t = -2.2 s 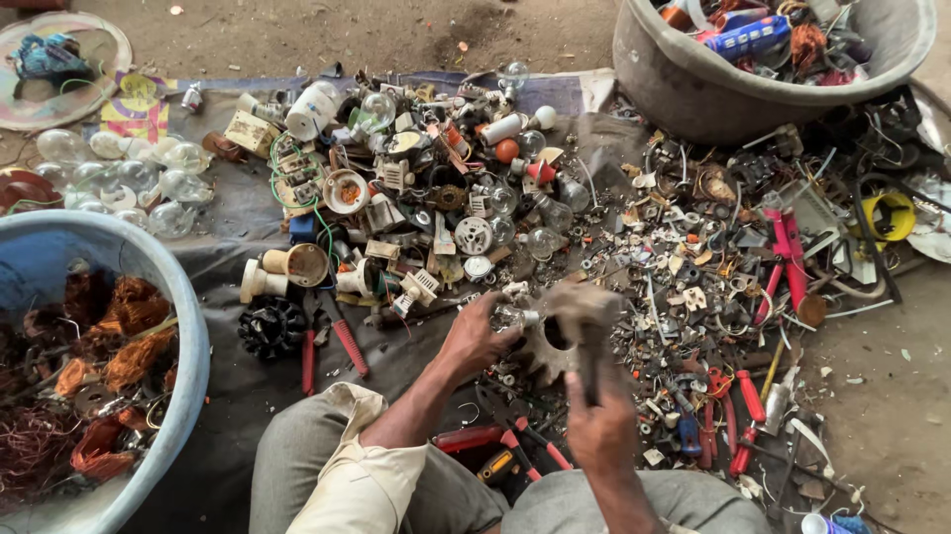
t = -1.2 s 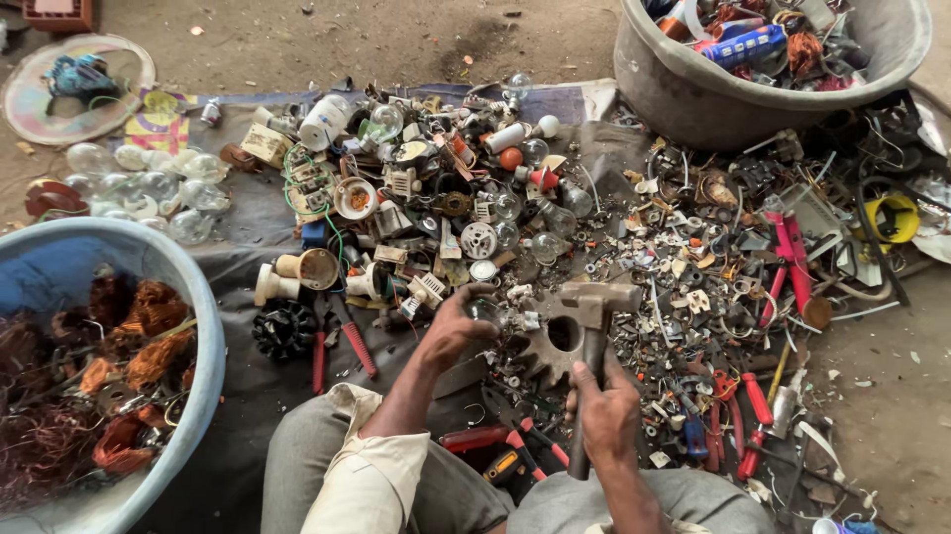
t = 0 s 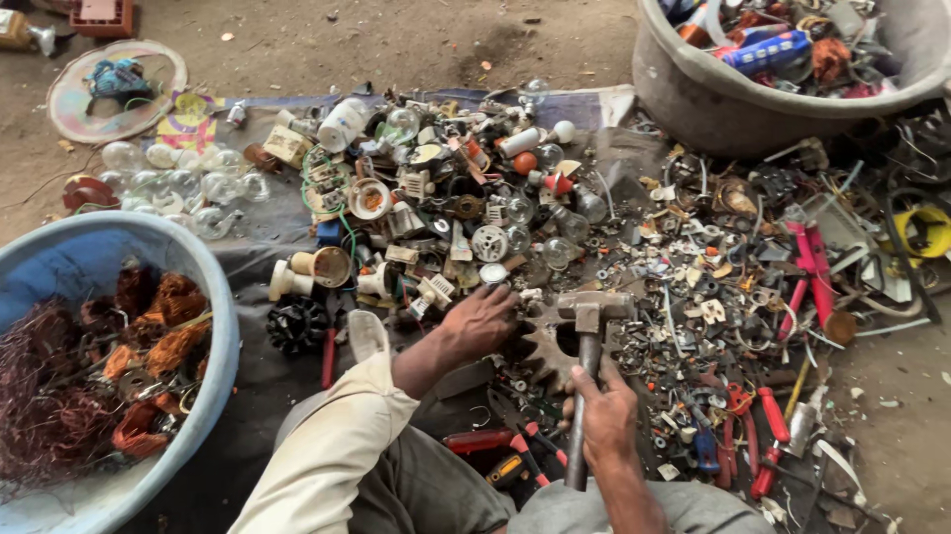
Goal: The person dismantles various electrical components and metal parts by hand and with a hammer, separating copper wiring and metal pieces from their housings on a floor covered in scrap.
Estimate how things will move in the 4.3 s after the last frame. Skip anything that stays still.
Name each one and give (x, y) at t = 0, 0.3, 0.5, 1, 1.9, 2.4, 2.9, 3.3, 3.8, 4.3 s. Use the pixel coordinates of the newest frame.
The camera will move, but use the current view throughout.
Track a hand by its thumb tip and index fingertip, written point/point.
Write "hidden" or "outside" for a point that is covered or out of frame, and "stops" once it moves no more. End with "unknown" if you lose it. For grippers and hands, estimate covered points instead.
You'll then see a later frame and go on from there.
metal hammer: (588, 350) (594, 347) (587, 344) (566, 345) (582, 346) (559, 347) (585, 343) (581, 361) (574, 366) (572, 363)
small metal bulb cap: (523, 311) (524, 308) (532, 314) (524, 320) (526, 320) (520, 318) (524, 318) (507, 298) (525, 296) hidden
left hand: (500, 326)/(509, 318) (524, 319)/(519, 304) (534, 330)/(528, 316) (535, 338)/(529, 323) (525, 336)/(524, 315) (527, 333)/(522, 315) (521, 323)/(518, 313) (505, 299)/(503, 284) (515, 297)/(520, 275) (491, 319)/(493, 315)
right hand: (577, 370)/(584, 348) (581, 368)/(583, 354) (576, 379)/(600, 346) (563, 386)/(586, 350) (569, 378)/(584, 348) (558, 384)/(577, 350) (574, 376)/(589, 346) (567, 373)/(567, 371) (559, 383)/(591, 357) (575, 338)/(575, 330)

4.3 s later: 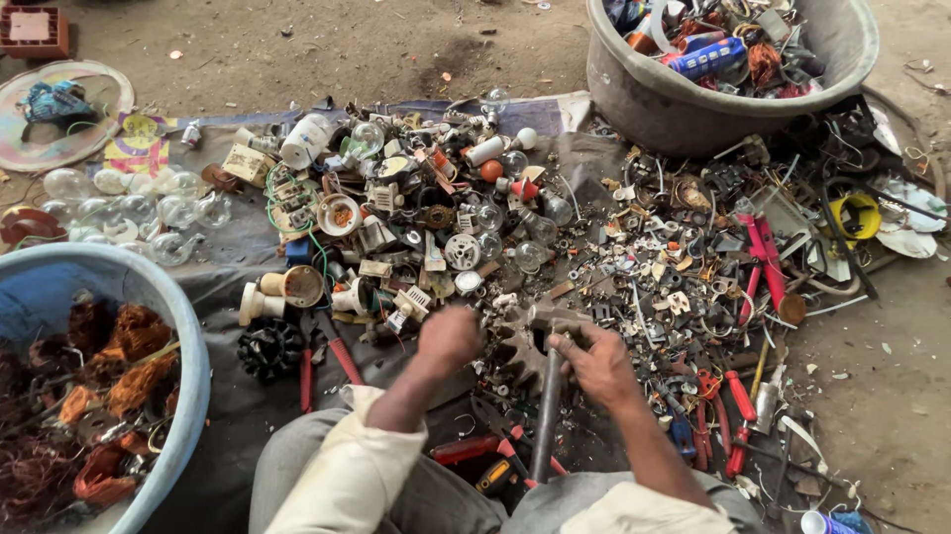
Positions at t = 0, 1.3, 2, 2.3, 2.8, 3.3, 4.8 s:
metal hammer: (554, 365) (551, 367) (559, 359) (555, 361) (565, 362) (571, 333) (556, 346)
clear glass light bulb: (489, 245) (489, 245) (494, 236) (470, 222) (488, 335) (496, 327) (487, 324)
left hand: (472, 329)/(473, 325) (365, 260)/(355, 261) (509, 272)/(501, 258) (485, 244)/(475, 220) (493, 348)/(470, 315) (475, 341)/(490, 306) (479, 343)/(491, 306)
right hand: (555, 341)/(554, 332) (545, 394)/(554, 375) (525, 382)/(539, 364) (534, 373)/(553, 363) (549, 378)/(564, 363) (557, 365)/(572, 342) (547, 381)/(565, 362)

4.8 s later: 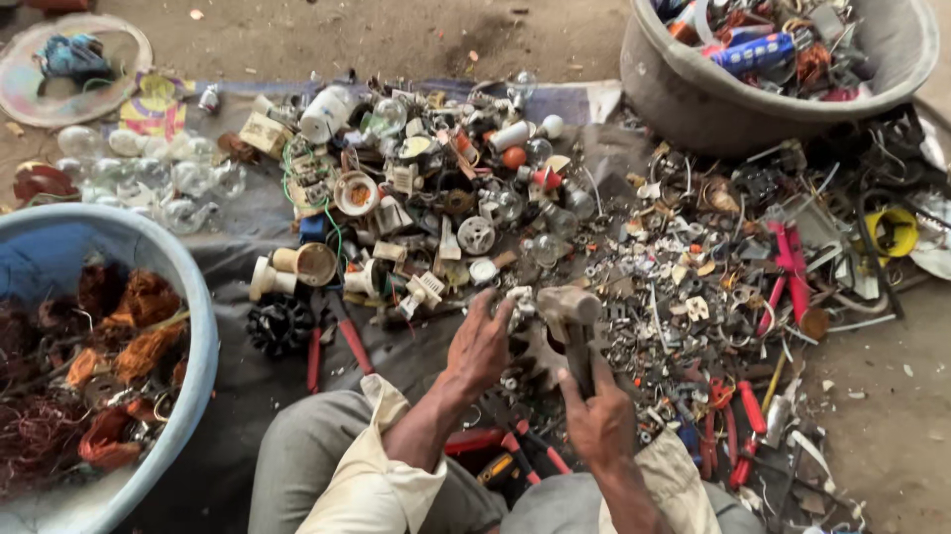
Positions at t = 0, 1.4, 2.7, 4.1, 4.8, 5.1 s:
clear glass light bulb: (507, 316) (222, 216) stops
left hand: (495, 334)/(511, 297) (497, 303)/(497, 301) (522, 337)/(521, 315) (522, 331)/(530, 314) (526, 330)/(529, 313) (523, 323)/(525, 301)
right hand: (563, 379)/(582, 361) (563, 369)/(559, 369) (571, 378)/(587, 355) (579, 371)/(583, 353) (568, 374)/(579, 356) (573, 370)/(571, 370)

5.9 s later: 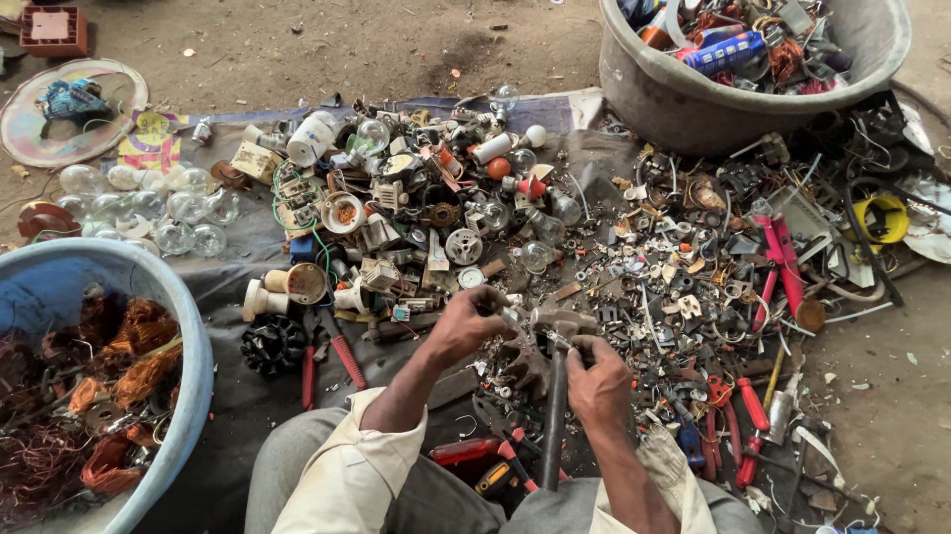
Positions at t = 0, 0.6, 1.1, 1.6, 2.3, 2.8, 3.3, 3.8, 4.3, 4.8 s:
metal hammer: (559, 365) (559, 365) (559, 365) (559, 365) (559, 365) (571, 349) (582, 349) (581, 324) (570, 332) (567, 344)
clear glass light bulb: (535, 258) (535, 258) (535, 258) (535, 258) (535, 258) (547, 242) (513, 337) (504, 319) stops
small metal bulb cap: (514, 314) (478, 289) hidden hidden hidden hidden hidden hidden hidden hidden
left hand: (509, 324)/(511, 310) (498, 309)/(497, 282) (476, 315)/(471, 285) (496, 302)/(494, 290) (528, 277)/(524, 261) (536, 260)/(538, 229) (507, 360)/(509, 319) (490, 339)/(492, 297) (496, 343)/(491, 298) (491, 343)/(491, 305)
right hand: (574, 352)/(575, 344) (479, 243)/(498, 205) (512, 325)/(515, 318) (530, 343)/(538, 335) (597, 344)/(615, 338) (550, 400)/(579, 357) (562, 373)/(563, 366) (567, 360)/(572, 347) (565, 372)/(580, 354) (557, 371)/(576, 352)

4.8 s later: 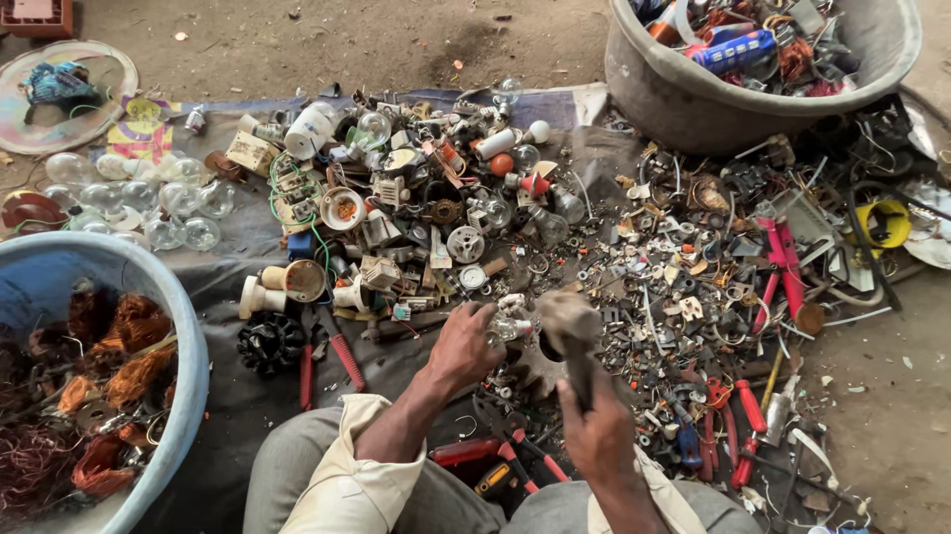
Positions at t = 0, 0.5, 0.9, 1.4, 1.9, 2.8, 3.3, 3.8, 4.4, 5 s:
metal hammer: (575, 353) (555, 352) (569, 345) (576, 354) (573, 349) (574, 344) (548, 346) (565, 343) (575, 345) (555, 347)
clear glass light bulb: (507, 323) (500, 325) (498, 322) (377, 238) (199, 207) stops
left hand: (491, 345)/(492, 307) (494, 347)/(492, 303) (486, 347)/(488, 304) (391, 249)/(377, 223) (509, 306)/(494, 282) (521, 330)/(519, 286) (521, 332)/(515, 287) (525, 325)/(521, 318) (524, 336)/(520, 281) (521, 332)/(513, 279)
right hand: (560, 376)/(578, 357) (553, 385)/(570, 368) (562, 379)/(570, 369) (566, 369)/(564, 377) (562, 364)/(562, 369) (563, 376)/(575, 360) (548, 375)/(560, 369) (556, 371)/(563, 358) (564, 377)/(573, 365) (552, 377)/(562, 375)

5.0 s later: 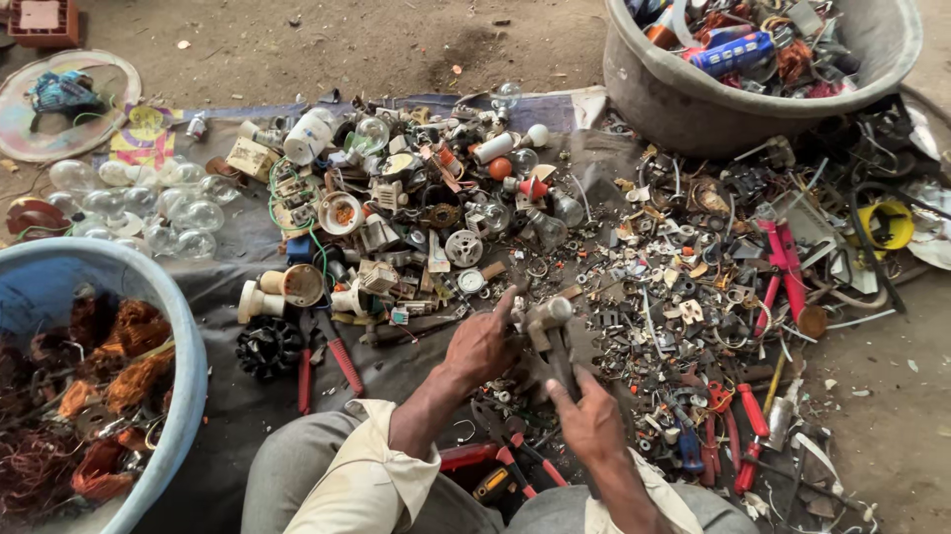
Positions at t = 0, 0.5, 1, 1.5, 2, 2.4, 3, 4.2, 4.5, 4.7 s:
metal hammer: (557, 350) (570, 344) (566, 344) (574, 344) (571, 361) (559, 368) (559, 368) (573, 361) (564, 364) (564, 363)
clear glass light bulb: (550, 233) (550, 233) (550, 233) (550, 233) (550, 233) (550, 233) (550, 233) (573, 221) (539, 233) (492, 346)
small metal bulb cap: (519, 325) (521, 327) (512, 324) (514, 314) (504, 304) (527, 348) hidden hidden hidden hidden
left hand: (522, 335)/(514, 282) (520, 337)/(512, 290) (509, 333)/(517, 318) (513, 326)/(506, 311) (500, 312)/(498, 290) (511, 356)/(511, 330) (481, 348)/(482, 340) (572, 233)/(577, 219) (540, 248)/(519, 214) (497, 358)/(476, 321)
right hand: (554, 381)/(564, 378) (561, 373)/(564, 363) (560, 378)/(568, 364) (567, 372)/(569, 372) (553, 379)/(578, 371) (548, 358)/(548, 351) (662, 273)/(661, 280) (549, 365)/(550, 359) (566, 365)/(585, 350) (551, 381)/(580, 354)

